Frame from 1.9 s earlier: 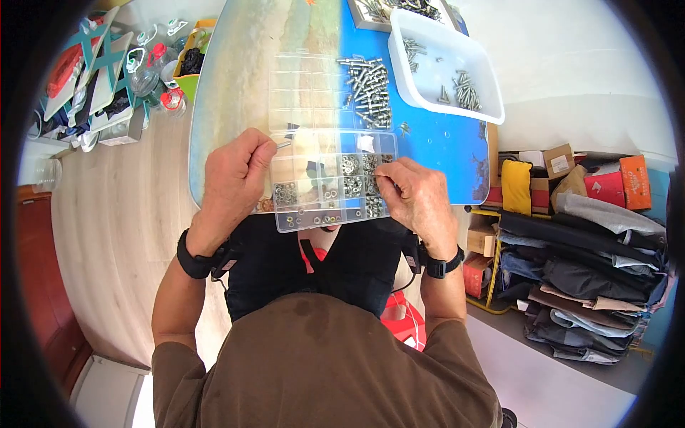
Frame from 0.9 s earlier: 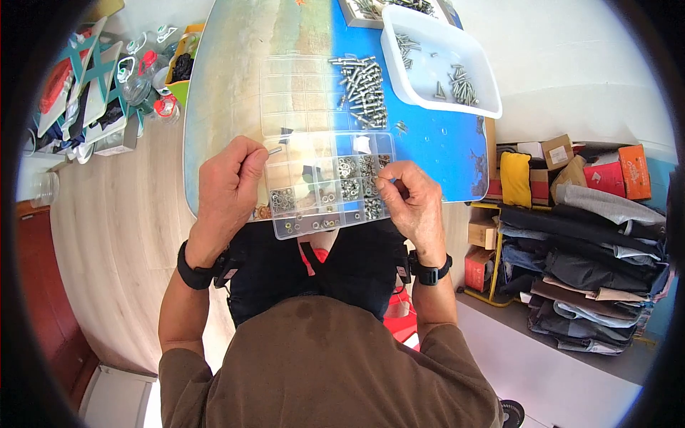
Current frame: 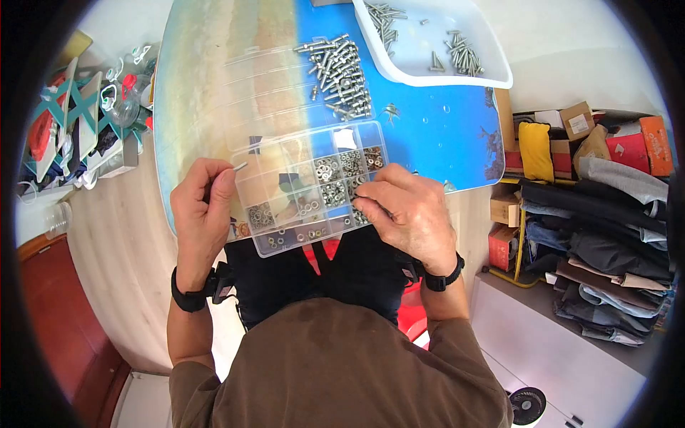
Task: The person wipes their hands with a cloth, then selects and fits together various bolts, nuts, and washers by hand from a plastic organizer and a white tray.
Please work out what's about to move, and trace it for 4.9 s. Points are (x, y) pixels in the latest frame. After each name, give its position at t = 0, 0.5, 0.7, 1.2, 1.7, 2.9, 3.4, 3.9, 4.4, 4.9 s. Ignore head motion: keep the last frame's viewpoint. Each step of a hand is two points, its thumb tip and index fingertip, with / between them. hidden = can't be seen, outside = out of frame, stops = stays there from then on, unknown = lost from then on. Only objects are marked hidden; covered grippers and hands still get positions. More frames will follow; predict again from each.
plain silver bolt: (239, 167) (240, 169) (240, 170) (240, 170) (239, 168) (232, 170) (231, 167) (230, 168) (227, 161) (216, 161)
left hand: (231, 171)/(228, 175) (231, 172)/(229, 175) (232, 173)/(229, 175) (228, 173)/(230, 176) (230, 173)/(230, 173) (224, 174)/(226, 166) (224, 174)/(220, 165) (224, 175)/(219, 165) (214, 171)/(217, 160) (203, 168)/(214, 154)
right hand: (365, 202)/(365, 194) (362, 197)/(367, 189) (365, 190)/(368, 191) (385, 176)/(382, 174) (373, 188)/(372, 182) (372, 191)/(370, 183) (372, 188)/(370, 185) (368, 189)/(369, 185) (408, 167)/(407, 170) (411, 169)/(409, 171)

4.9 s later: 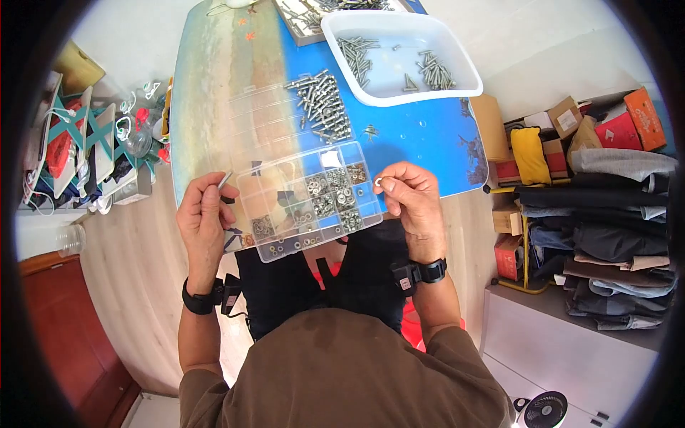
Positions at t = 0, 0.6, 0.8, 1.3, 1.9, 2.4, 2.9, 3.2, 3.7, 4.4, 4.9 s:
plain silver bolt: (224, 181) (230, 189) (229, 180) (226, 190) (226, 189) (230, 201) (238, 193) (264, 214) (347, 252) (355, 256) (363, 253)
small silver washer: (379, 182) (380, 171) (370, 157) (349, 152) (347, 149) (349, 149) (346, 164) (328, 195) (358, 240) (364, 250) (362, 251)
left hand: (213, 186)/(222, 176) (225, 192)/(222, 175) (220, 190)/(224, 177) (222, 194)/(222, 179) (220, 198)/(223, 181) (224, 209)/(225, 190) (229, 205)/(230, 195) (255, 228)/(250, 220) (339, 272)/(331, 264) (345, 269)/(339, 266) (348, 262)/(342, 259)
right hand: (386, 178)/(384, 180) (385, 166)/(385, 161) (374, 156)/(370, 147) (354, 149)/(352, 145) (349, 151)/(347, 145) (356, 155)/(351, 146) (352, 167)/(350, 158) (332, 199)/(333, 188) (362, 239)/(367, 234) (366, 250)/(365, 245) (362, 267)/(353, 259)

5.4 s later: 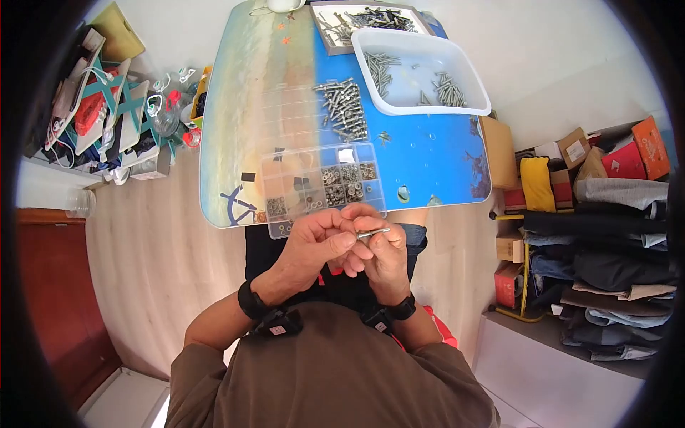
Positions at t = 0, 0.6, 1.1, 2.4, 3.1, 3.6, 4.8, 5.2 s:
plain silver bolt: (371, 232) (389, 232) (387, 229) (400, 245) (408, 240) (388, 237) (346, 242) (257, 185)
small silver washer: (361, 235) (380, 234) (378, 235) (391, 246) (398, 239) (374, 233) (354, 240) (379, 172)
left hand: (351, 233)/(355, 236) (370, 240)/(376, 235) (372, 239)/(379, 237) (384, 250)/(388, 244) (393, 242)/(396, 235) (368, 228)/(369, 235) (335, 243)/(340, 247) (249, 190)/(254, 194)
right hand: (380, 238)/(355, 225) (392, 238)/(369, 226) (383, 240)/(361, 225) (386, 250)/(368, 228) (397, 242)/(383, 217) (375, 240)/(374, 213) (354, 247)/(354, 234) (379, 177)/(380, 165)

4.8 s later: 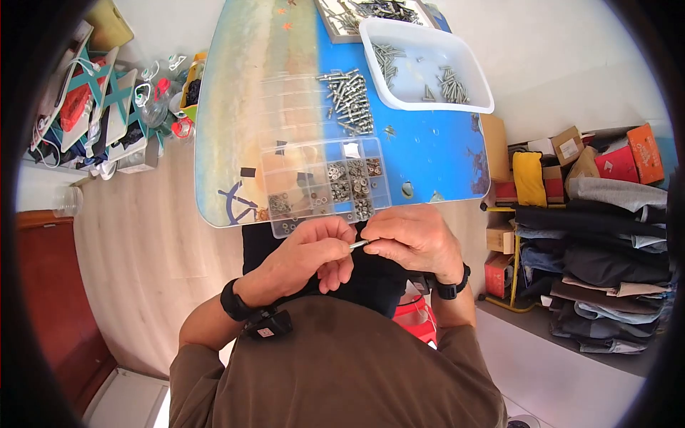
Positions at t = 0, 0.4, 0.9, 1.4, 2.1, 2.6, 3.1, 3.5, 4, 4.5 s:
plain silver bolt: (358, 244) (262, 184) (252, 145) (251, 134) (252, 133) (250, 123) (263, 134) (264, 101) (263, 94) (261, 94)
small silver washer: (366, 242) (388, 170) (377, 146) (369, 146) stops
left hand: (347, 245)/(351, 249) (253, 189)/(258, 193) (237, 149)/(240, 153) (239, 141)/(238, 144) (244, 141)/(238, 142) (241, 131)/(236, 131) (253, 148)/(250, 150) (254, 109)/(247, 110) (263, 105)/(255, 108) (259, 103)/(254, 97)
right hand: (367, 249)/(368, 237) (388, 176)/(390, 163) (380, 150)/(378, 139) (378, 151)/(375, 139) (402, 169)/(402, 163) (402, 168)/(403, 163) stops

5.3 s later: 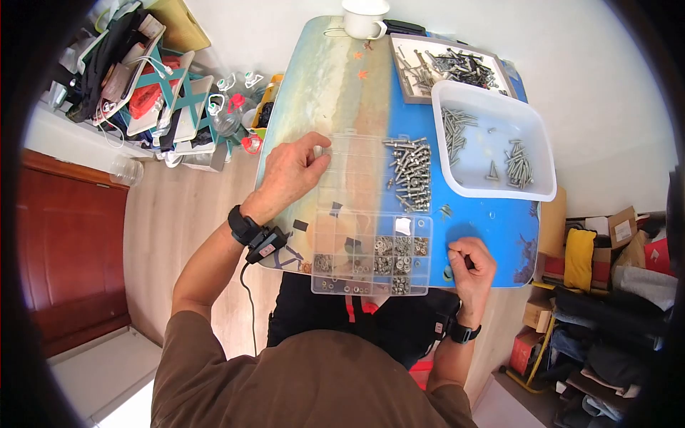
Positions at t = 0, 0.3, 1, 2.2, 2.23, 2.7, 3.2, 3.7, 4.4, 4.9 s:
plain silver bolt: (326, 149) (326, 149) (326, 149) hidden hidden hidden (341, 204) (337, 206) hidden hidden
silver bolt with nuts: (416, 209) (416, 209) (416, 209) (419, 208) (421, 208) (430, 219) (426, 226) (419, 228) (393, 276) (396, 284)
left hand: (323, 159)/(324, 148) (319, 167)/(320, 147) (280, 223)/(287, 214) (322, 156)/(320, 160) (322, 156)/(322, 160) (322, 162)/(324, 163) (328, 201)/(328, 201) (322, 206)/(329, 200) (387, 300)/(397, 279) (390, 321)/(398, 306)
right hand: (451, 252)/(454, 247) (456, 254)/(456, 247) (420, 195)/(423, 188) (433, 214)/(437, 211) (434, 215)/(439, 212) (444, 229)/(449, 226) (441, 235)/(444, 232) (432, 238)/(436, 237) (408, 289)/(405, 284) (402, 311)/(394, 304)

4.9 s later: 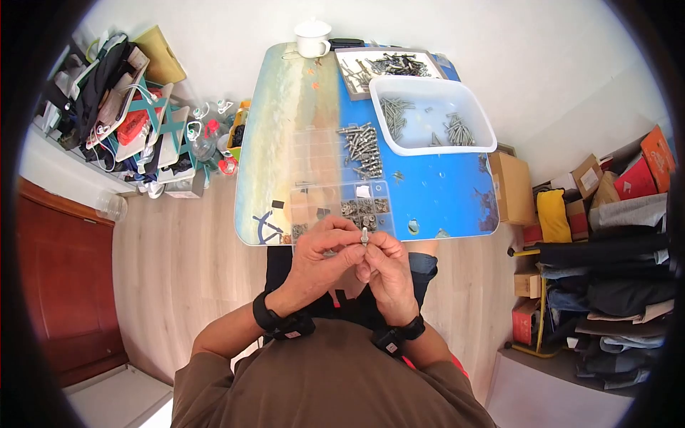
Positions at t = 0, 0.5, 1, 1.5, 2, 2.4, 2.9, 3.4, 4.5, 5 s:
silver bolt with nuts: (365, 235) (375, 245) (378, 254) (374, 256) (382, 256) (375, 261) (370, 264) (364, 262) stops
left hand: (361, 253)/(365, 238) (367, 256)/(365, 257) (369, 266)/(373, 257) (370, 258)/(373, 253) (368, 256)/(363, 255) (362, 259)/(358, 257) (363, 261)/(359, 263) (360, 260)/(355, 261) (355, 267)/(351, 263) (351, 264)/(346, 258)
right hand: (371, 246)/(363, 242) (387, 241)/(384, 234) (389, 250)/(387, 245) (381, 254)/(375, 252) (374, 260)/(374, 254) (371, 264)/(369, 256) (368, 266)/(366, 259) (366, 264)/(364, 257) (362, 265)/(361, 258) (359, 263)/(359, 256)

